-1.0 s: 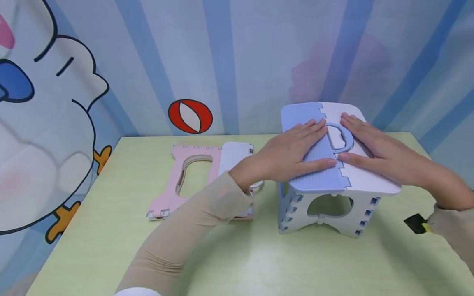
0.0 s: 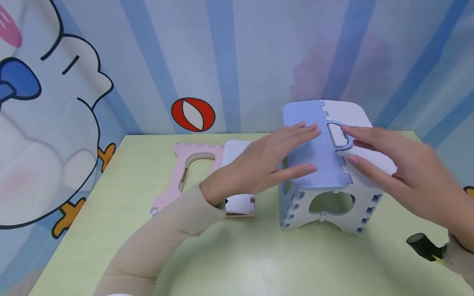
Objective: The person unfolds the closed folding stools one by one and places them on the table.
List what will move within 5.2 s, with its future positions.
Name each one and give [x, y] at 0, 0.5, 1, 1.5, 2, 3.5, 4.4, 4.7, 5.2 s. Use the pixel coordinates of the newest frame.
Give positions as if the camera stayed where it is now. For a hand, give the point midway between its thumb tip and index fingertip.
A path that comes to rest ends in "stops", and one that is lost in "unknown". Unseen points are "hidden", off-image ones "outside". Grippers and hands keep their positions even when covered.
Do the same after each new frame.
left hand: [309, 151] [274, 171] [234, 179] [207, 184] [196, 188] [196, 200] [186, 194] stops
right hand: [336, 146] [302, 199] [252, 212] [241, 189] [243, 172] [258, 172] [258, 172] [259, 171] [255, 167]

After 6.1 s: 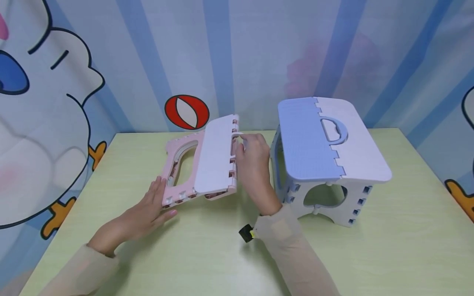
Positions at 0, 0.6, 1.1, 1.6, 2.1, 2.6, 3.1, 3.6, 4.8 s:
pink and white folding stool: [203, 162] [199, 156] [195, 152] [191, 151] [184, 148] [178, 148] [172, 148] [167, 152] [164, 153]
right hand: [239, 140] [228, 131] [220, 126] [210, 120] [197, 120] [192, 122] [184, 120] [172, 119] [159, 116]

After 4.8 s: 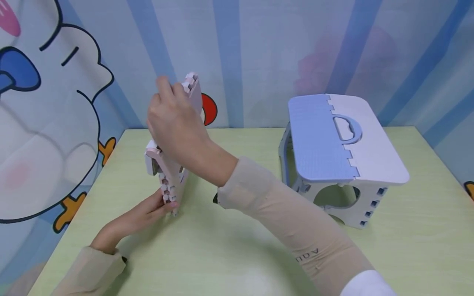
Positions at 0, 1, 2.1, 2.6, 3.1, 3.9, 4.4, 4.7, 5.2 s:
pink and white folding stool: [172, 150] [172, 151] [166, 151] [162, 150] stops
left hand: [181, 184] [175, 185] [171, 183] [169, 181] stops
right hand: [167, 113] [166, 117] [151, 120] [144, 123] [142, 127] [164, 157] [170, 174] [168, 178] [167, 184]

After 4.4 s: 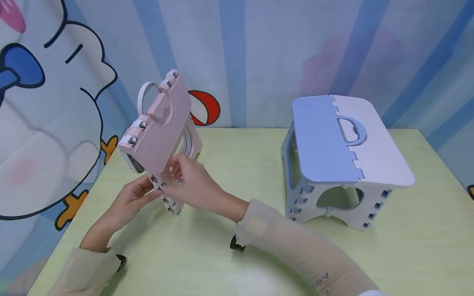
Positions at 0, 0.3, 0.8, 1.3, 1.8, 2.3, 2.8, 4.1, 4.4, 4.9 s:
pink and white folding stool: [164, 145] [163, 145] [163, 145] [164, 145] [165, 145] [169, 146] [172, 146] [178, 148] stops
right hand: [172, 173] [169, 177] [169, 183] [169, 185] [172, 186] [177, 185] [182, 185] [196, 191] stops

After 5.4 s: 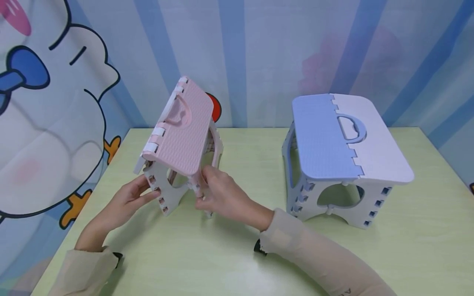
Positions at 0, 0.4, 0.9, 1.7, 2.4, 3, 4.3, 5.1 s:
right hand: [202, 190] [204, 190] [207, 190] [209, 188] [212, 186] [214, 186] stops

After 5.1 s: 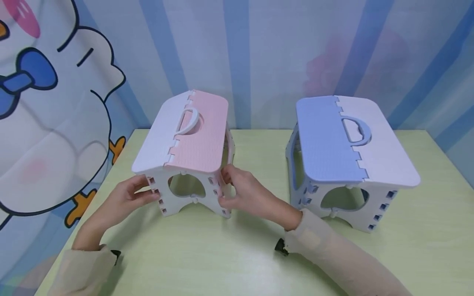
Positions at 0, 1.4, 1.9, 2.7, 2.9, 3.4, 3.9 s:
left hand: [165, 183] [157, 133] [175, 131] [181, 129] [181, 129] unknown
right hand: [220, 185] [212, 128] [197, 125] stops

